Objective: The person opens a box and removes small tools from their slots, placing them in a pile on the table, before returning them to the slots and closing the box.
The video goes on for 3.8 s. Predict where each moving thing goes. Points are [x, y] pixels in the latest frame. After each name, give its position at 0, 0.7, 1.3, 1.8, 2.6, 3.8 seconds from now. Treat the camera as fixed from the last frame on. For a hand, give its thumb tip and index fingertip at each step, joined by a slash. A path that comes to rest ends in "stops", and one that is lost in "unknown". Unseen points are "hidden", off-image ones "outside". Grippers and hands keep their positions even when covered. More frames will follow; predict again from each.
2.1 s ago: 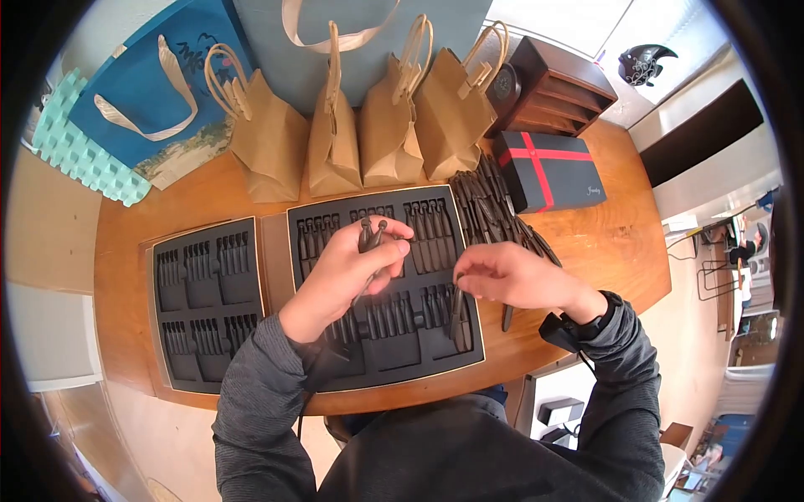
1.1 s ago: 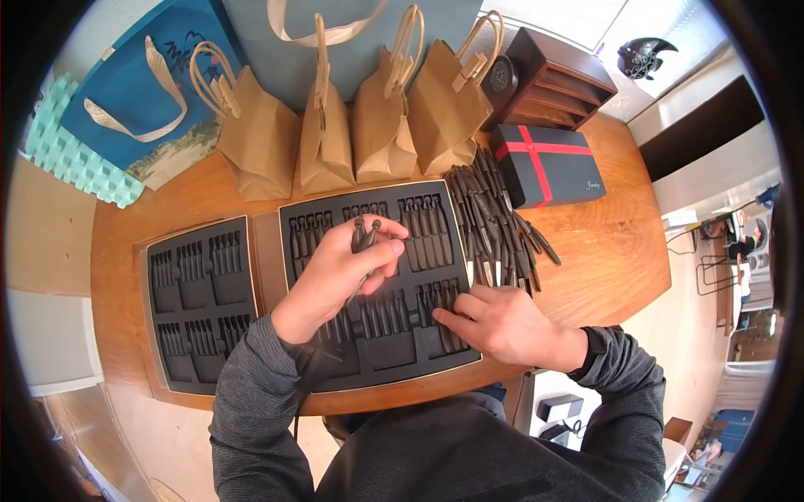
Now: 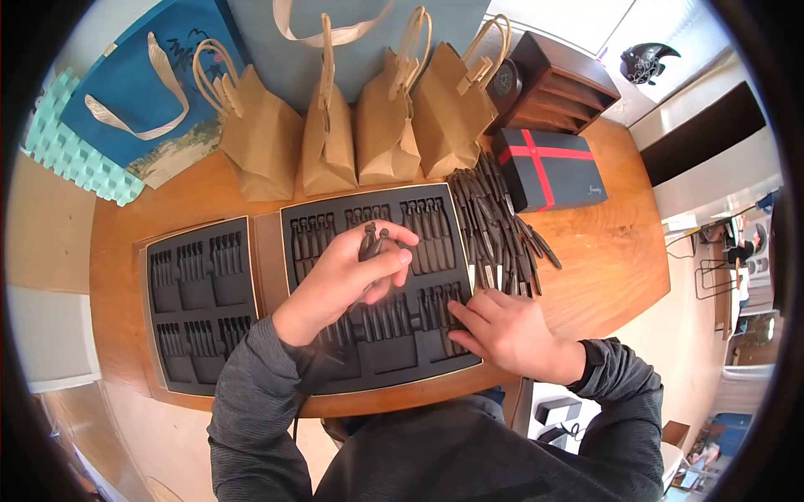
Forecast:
dark slim hand tool: [378, 245] [380, 246] [401, 247] [440, 271] [441, 324] [444, 329]
left hand: [406, 255]/[413, 245] [405, 255]/[413, 246] [411, 254]/[421, 232] [397, 239]/[410, 242] [399, 244]/[411, 247] unknown
right hand: [460, 334]/[456, 308] [484, 332]/[471, 316] [424, 280]/[415, 257] [469, 241]/[461, 242] [448, 305]/[435, 296] [465, 335]/[440, 311]

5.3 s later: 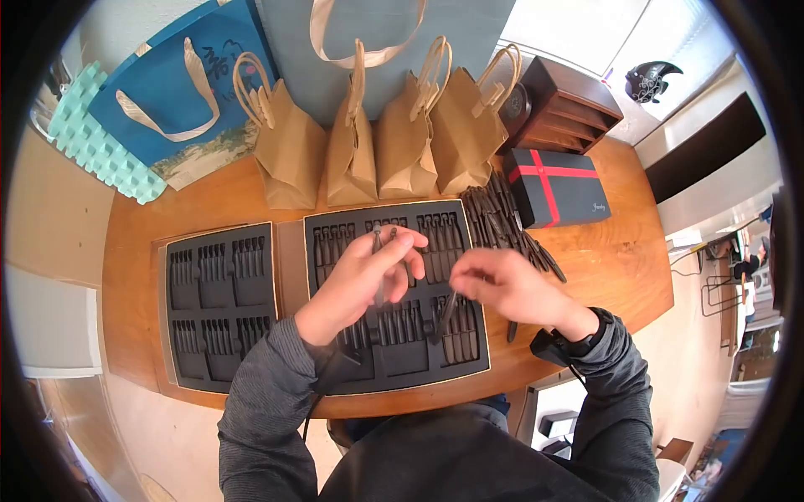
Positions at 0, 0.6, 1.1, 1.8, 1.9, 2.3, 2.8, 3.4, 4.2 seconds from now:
dark slim hand tool: [447, 311] [445, 330] [443, 335] stops
dark slim hand tool: [391, 241] [394, 241] [392, 245] [408, 264] [412, 267] [435, 261] [421, 334] stops
dark slim hand tool: [377, 247] [379, 246] [379, 250] [394, 262] [401, 267] [402, 259] [374, 237] [377, 237] [414, 277]
left hand: [406, 235]/[422, 246] [409, 242]/[423, 249] [413, 247]/[426, 250] [418, 284]/[440, 252] [420, 289]/[443, 257] [421, 252]/[439, 255] [399, 236]/[409, 231] [401, 238]/[410, 233] [427, 294]/[442, 233]
right hand: [457, 283]/[457, 282] [456, 338]/[445, 326] [458, 341]/[440, 323] [455, 294]/[445, 279] [450, 280]/[440, 259] [456, 250]/[448, 249] [425, 310]/[428, 302] [448, 342]/[421, 325] [424, 279]/[416, 264]

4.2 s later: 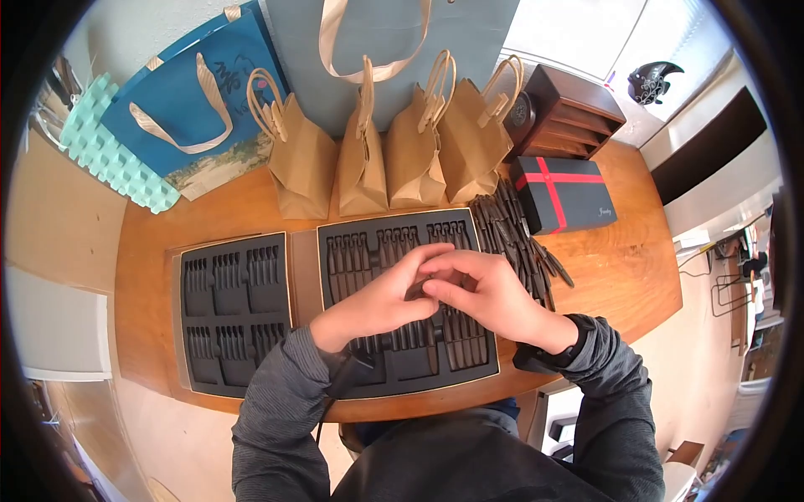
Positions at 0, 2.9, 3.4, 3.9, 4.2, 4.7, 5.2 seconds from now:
dark slim hand tool: [425, 284] [423, 343] stops
right hand: [434, 286]/[427, 272] [462, 365]/[438, 340] [463, 364]/[434, 340] [458, 365]/[432, 341] [454, 364]/[431, 341] [458, 372]/[433, 358] [463, 366]/[438, 355]

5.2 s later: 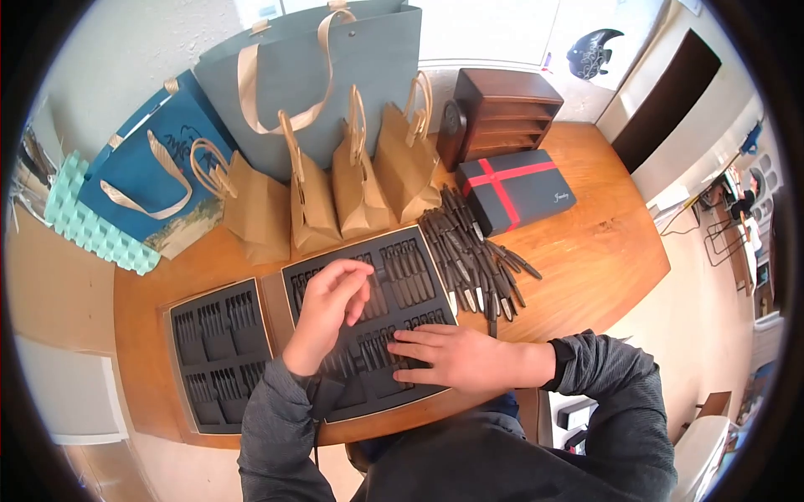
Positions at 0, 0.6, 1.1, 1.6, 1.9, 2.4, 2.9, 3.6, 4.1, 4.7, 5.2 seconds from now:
dark slim hand tool: hidden hidden hidden [444, 232] [399, 259] [367, 302] [379, 354] [385, 361] stops
dark slim hand tool: hidden hidden hidden hidden [453, 299] [436, 310] [434, 313] stops
dark slim hand tool: hidden hidden [449, 201] [461, 220] [419, 237] [408, 253] [410, 250] [409, 252] [408, 252] [406, 252] [404, 261]
right hand: [434, 375]/[406, 369] [440, 253]/[447, 217] [445, 235]/[446, 210] [457, 243]/[446, 219] [418, 263]/[402, 239] [406, 273]/[390, 250] [408, 270]/[395, 247] [407, 272]/[394, 249] [406, 273]/[393, 249] [405, 276]/[392, 251] [403, 284]/[388, 264]

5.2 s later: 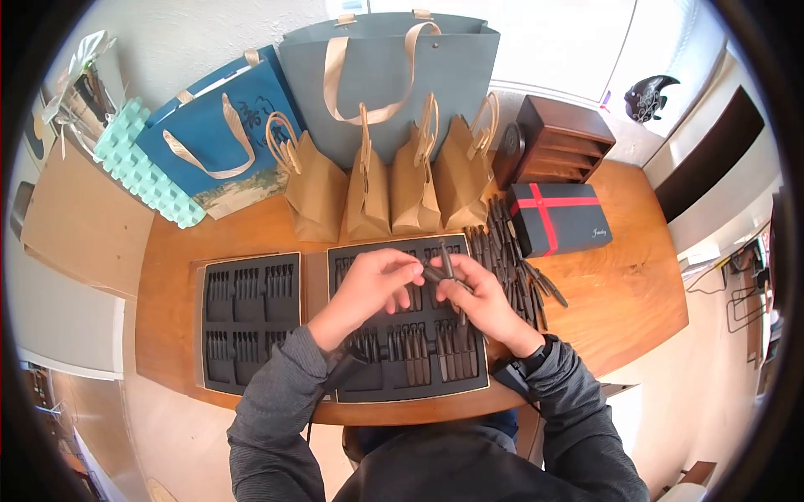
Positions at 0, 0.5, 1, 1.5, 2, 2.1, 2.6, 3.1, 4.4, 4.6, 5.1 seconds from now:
dark slim hand tool: [435, 275] [394, 296] [398, 348] [396, 351] [401, 350] [402, 349] [404, 348] [399, 354] stops
dark slim hand tool: [462, 321] [429, 332] [417, 335] [417, 335] [417, 335] [417, 335] [417, 335] [421, 340] [394, 357] stops
left hand: [416, 269]/[418, 268] [368, 277]/[371, 281] [396, 335]/[390, 331] [398, 330]/[392, 324] [394, 357]/[391, 335] [395, 364]/[394, 339] [398, 365]/[393, 344] [417, 323]/[408, 305] [392, 348]/[388, 335] [392, 358]/[388, 341] [394, 364]/[389, 343]

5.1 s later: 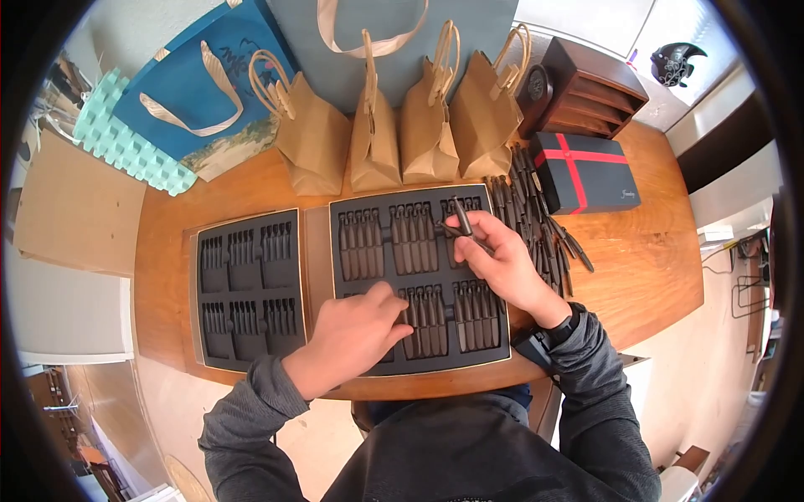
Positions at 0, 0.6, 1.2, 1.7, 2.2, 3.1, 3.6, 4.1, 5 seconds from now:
dark slim hand tool: [452, 230] [452, 231] [451, 233] [451, 234] [453, 231] [447, 241] [437, 250] [345, 314] [352, 329]
left hand: [407, 335]/[401, 310] [409, 345]/[408, 316] [409, 340]/[416, 317] [413, 345]/[427, 320] [403, 341]/[406, 319] [411, 278]/[414, 258] [413, 238]/[420, 241] [349, 293]/[338, 298] [359, 334]/[344, 316]

